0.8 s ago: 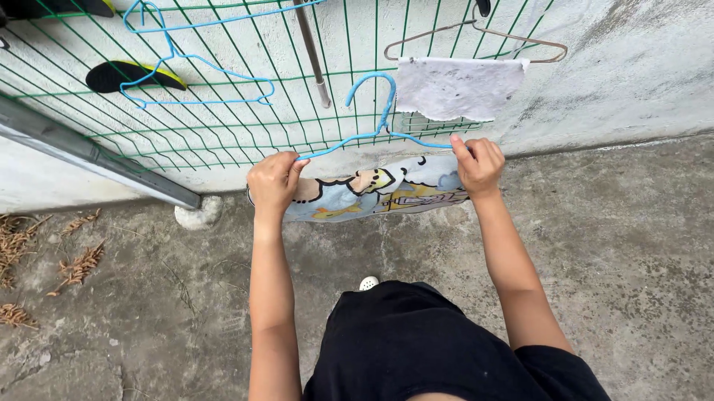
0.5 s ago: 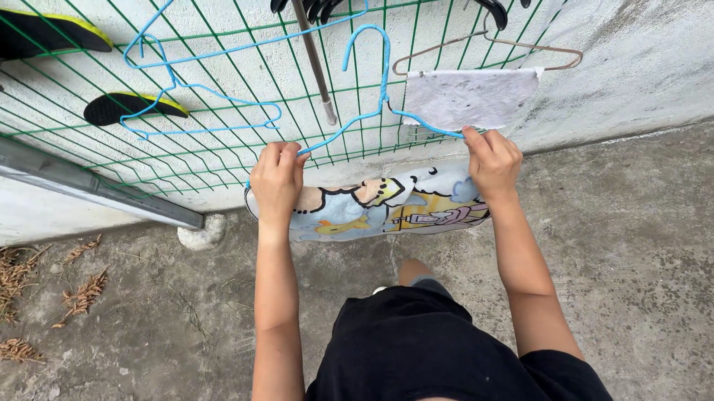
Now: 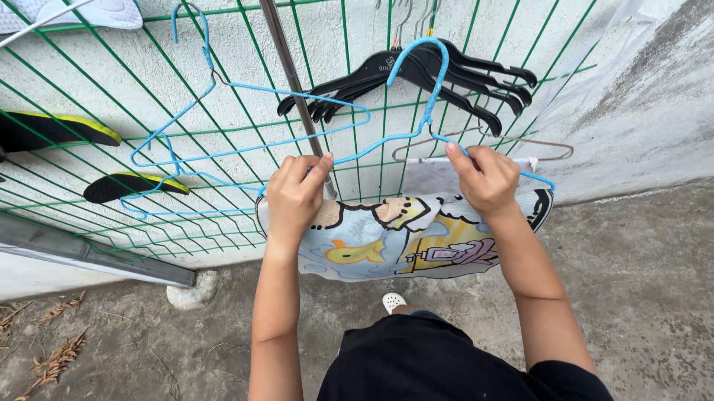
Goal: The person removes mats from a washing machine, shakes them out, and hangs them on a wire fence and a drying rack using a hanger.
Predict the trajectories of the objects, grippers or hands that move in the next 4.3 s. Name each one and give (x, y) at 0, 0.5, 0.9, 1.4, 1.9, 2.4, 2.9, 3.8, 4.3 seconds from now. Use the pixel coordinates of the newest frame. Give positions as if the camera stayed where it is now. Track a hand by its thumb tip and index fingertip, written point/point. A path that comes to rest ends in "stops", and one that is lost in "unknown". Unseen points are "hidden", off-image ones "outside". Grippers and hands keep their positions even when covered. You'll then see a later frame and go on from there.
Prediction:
blue wire hanger: (419, 135) (399, 114) outside outside outside outside hidden hidden hidden
cartoon-print mat: (399, 236) (382, 213) (397, 139) (401, 57) (375, 86) (377, 121) (377, 121) hidden hidden
left hand: (325, 168)/(330, 160) (279, 162)/(277, 151) (252, 32)/(245, 24) outside (218, 12)/(205, 11) (289, 94)/(251, 61) (334, 267)/(303, 251) outside outside
right hand: (458, 155)/(446, 148) (442, 132)/(426, 117) outside outside outside (436, 59)/(449, 17) (442, 223)/(450, 197) outside outside

